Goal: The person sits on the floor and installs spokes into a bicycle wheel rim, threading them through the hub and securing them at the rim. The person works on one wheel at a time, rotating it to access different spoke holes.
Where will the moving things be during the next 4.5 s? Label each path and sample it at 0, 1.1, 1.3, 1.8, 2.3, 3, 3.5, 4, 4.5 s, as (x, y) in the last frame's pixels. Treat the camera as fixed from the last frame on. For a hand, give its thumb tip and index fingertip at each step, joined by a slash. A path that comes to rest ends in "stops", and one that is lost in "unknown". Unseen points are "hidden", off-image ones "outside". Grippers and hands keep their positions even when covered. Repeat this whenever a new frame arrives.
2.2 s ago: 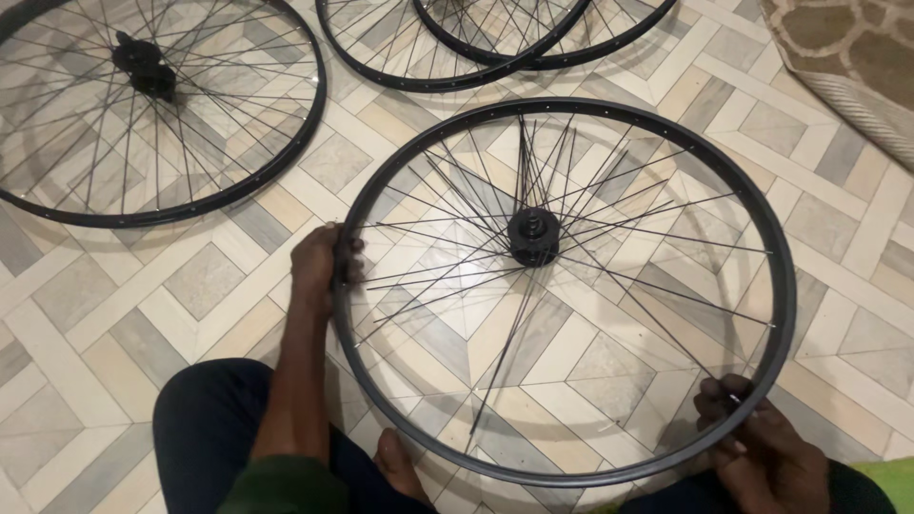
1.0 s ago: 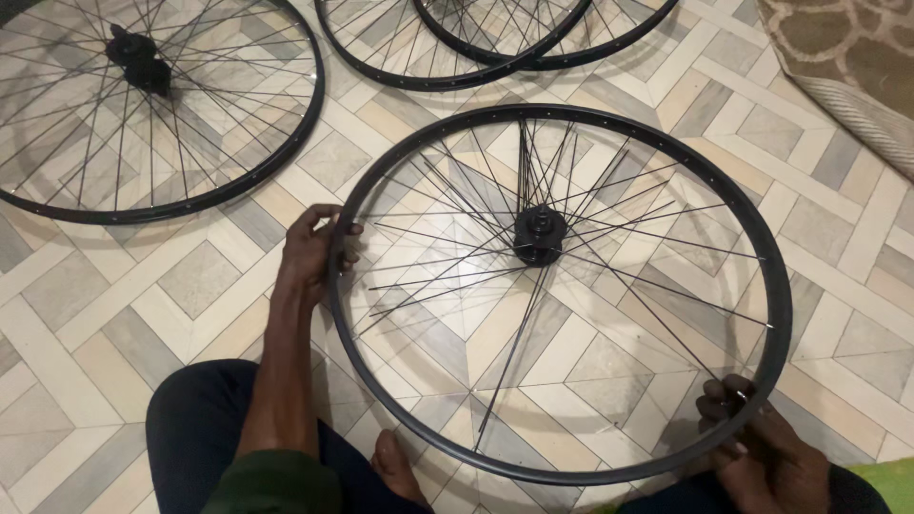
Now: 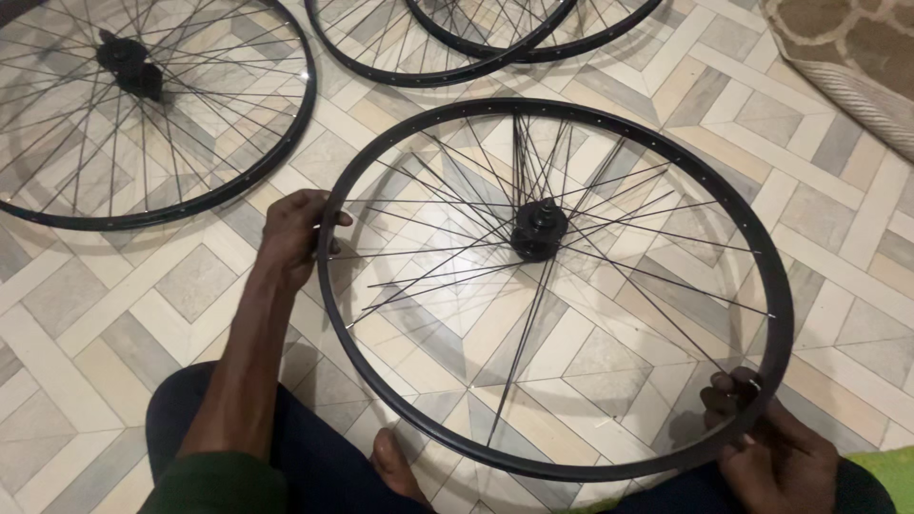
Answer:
partly laced black bicycle wheel: (538, 233) (536, 233) (536, 230) (538, 228) (541, 222) (545, 218) (549, 209) stops
left hand: (325, 195)/(337, 199) (340, 194)/(342, 201) (363, 169)/(364, 187) (378, 171)/(376, 180) (394, 131)/(396, 121) (415, 122)/(423, 115) (645, 262)/(662, 252) (720, 333)/(732, 336) (736, 336)/(730, 324)
right hand: (772, 395)/(740, 386) (770, 392)/(740, 380) (772, 381)/(737, 373) (767, 387)/(733, 380) (765, 390)/(734, 381) (753, 399)/(748, 376) (752, 375)/(727, 342) (737, 372)/(733, 362) (735, 374)/(741, 363)

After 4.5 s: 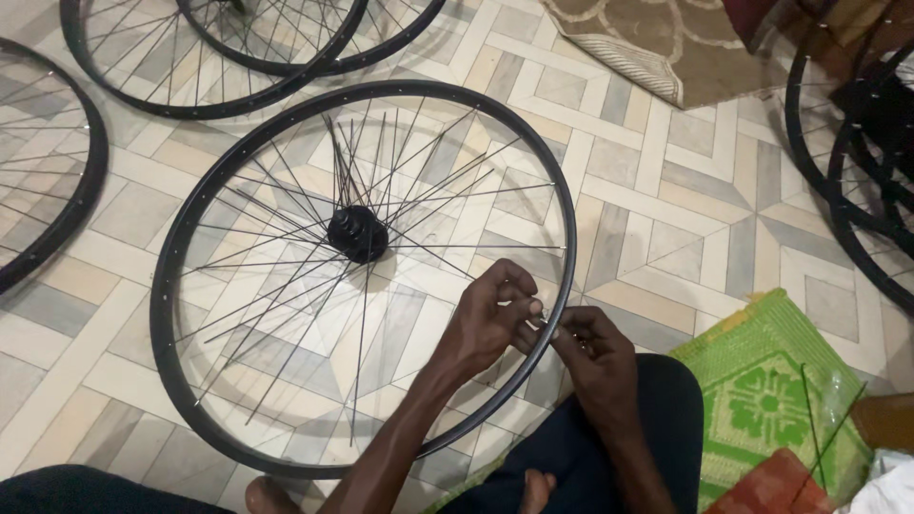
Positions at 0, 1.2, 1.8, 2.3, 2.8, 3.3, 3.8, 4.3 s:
left hand: (537, 303)/(531, 293) (548, 303)/(532, 307) (554, 300)/(537, 312) (554, 302)/(542, 306) (566, 288)/(548, 308) (511, 257)/(506, 253) (260, 159)/(197, 164) (237, 166)/(231, 154)
right hand: (555, 333)/(558, 321) (559, 330)/(565, 310) (562, 322)/(566, 309) (565, 320)/(569, 306) (568, 320)/(573, 306) (577, 315)/(571, 306) (594, 336)/(589, 330) (593, 333)/(587, 328)

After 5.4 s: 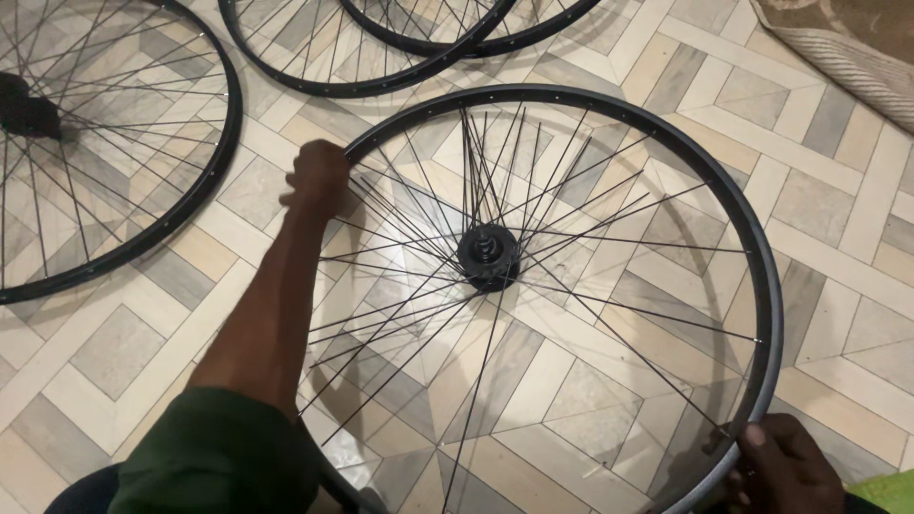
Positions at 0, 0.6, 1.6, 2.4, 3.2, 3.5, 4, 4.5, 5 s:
partly laced black bicycle wheel: (488, 258) (489, 264) (485, 261) (488, 266) (495, 278) (498, 265) (496, 263) (502, 262) (496, 266)
left hand: (340, 159)/(344, 151) (406, 124)/(392, 119) (473, 119)/(446, 110) (413, 105)/(394, 100) (472, 303)/(448, 254) (470, 259)/(451, 223) (456, 266)/(458, 214) (467, 239)/(479, 198) (445, 272)/(449, 220)
right hand: (756, 435)/(742, 444) (745, 436)/(741, 443) (740, 437)/(736, 432) (740, 422)/(747, 382) (784, 425)/(766, 413) (727, 415)/(706, 445) (747, 426)/(716, 439) (711, 430)/(702, 462) (734, 418)/(715, 443)

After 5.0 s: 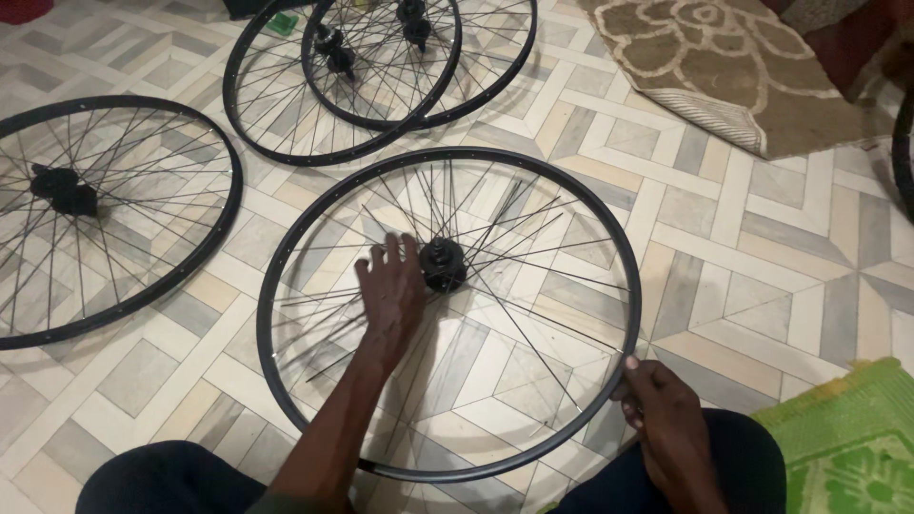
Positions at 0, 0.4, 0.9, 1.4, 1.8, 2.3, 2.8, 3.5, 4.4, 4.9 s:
left hand: (408, 278)/(406, 237) (391, 327)/(395, 300) (431, 339)/(424, 338) (432, 344)/(424, 322) (471, 329)/(473, 335) (529, 337)/(514, 312) (539, 353)/(547, 301) (603, 353)/(617, 343) (601, 350)/(613, 337) (603, 352)/(609, 341)
right hand: (631, 359)/(622, 382) (628, 363)/(618, 380) (624, 375)/(618, 389) (637, 358)/(629, 361) (637, 356)/(635, 353) (638, 353)/(637, 353) (634, 355)/(634, 359) (656, 369)/(646, 357) (632, 377)/(636, 366) (629, 373)/(626, 361)

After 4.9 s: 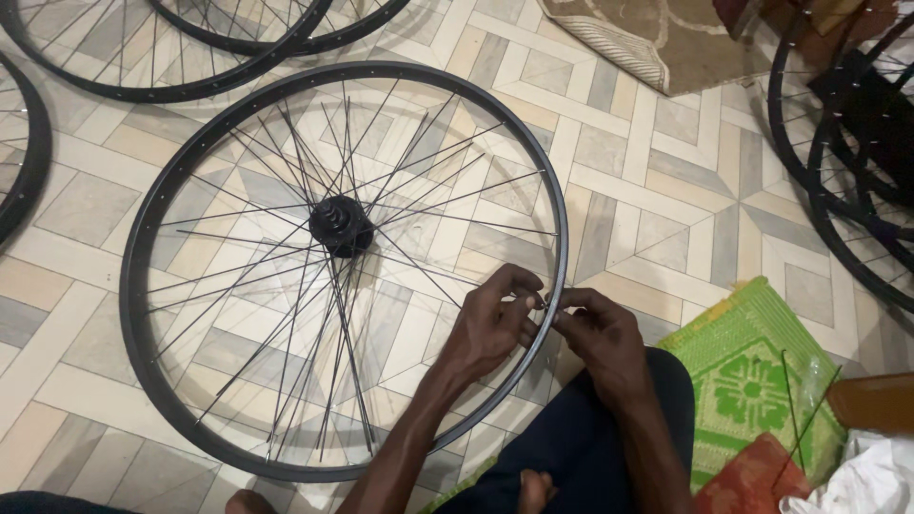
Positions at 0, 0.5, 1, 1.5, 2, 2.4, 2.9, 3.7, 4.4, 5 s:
left hand: (531, 302)/(536, 289) (530, 300)/(534, 289) (538, 291)/(541, 254) (538, 277)/(538, 252) (546, 277)/(544, 241) (543, 272)/(542, 243) (531, 273)/(512, 231) (520, 290)/(515, 294) stops
right hand: (556, 319)/(552, 307) (554, 315)/(553, 307) (560, 312)/(559, 299) (543, 355)/(548, 347) (553, 320)/(546, 320) (554, 319)/(546, 319) (553, 313)/(546, 310) (563, 326)/(562, 316) (551, 337)/(557, 329) (550, 334)/(555, 327)

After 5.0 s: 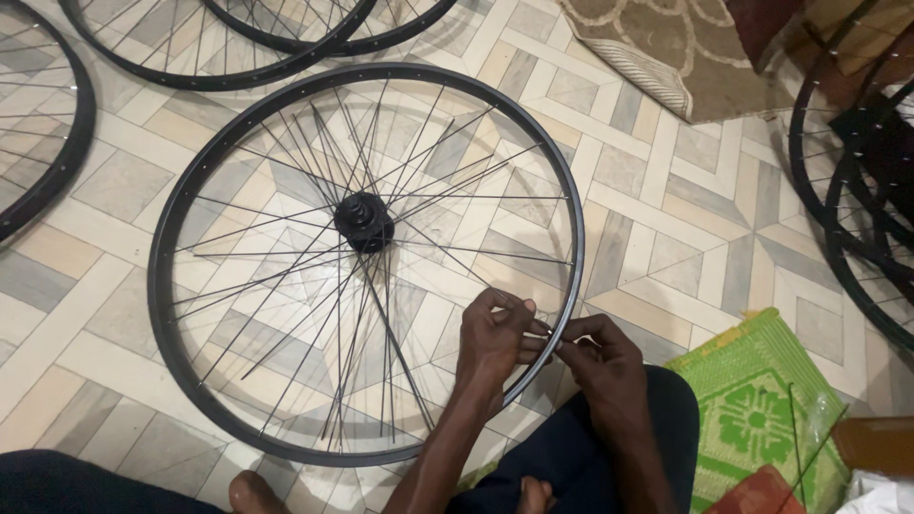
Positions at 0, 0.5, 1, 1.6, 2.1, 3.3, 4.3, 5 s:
left hand: (532, 301)/(526, 309) (531, 303)/(522, 309) (534, 303)/(522, 311) (539, 312)/(547, 283) (542, 316)/(554, 272) (535, 321)/(548, 274) (388, 294)/(369, 290) (414, 290)/(404, 278)
right hand: (560, 346)/(565, 340) (560, 342)/(557, 336) (547, 340)/(549, 329) (546, 337)/(548, 326) (544, 337)/(548, 329) (546, 337)/(547, 332) (563, 345)/(552, 344) (562, 318)/(559, 319)

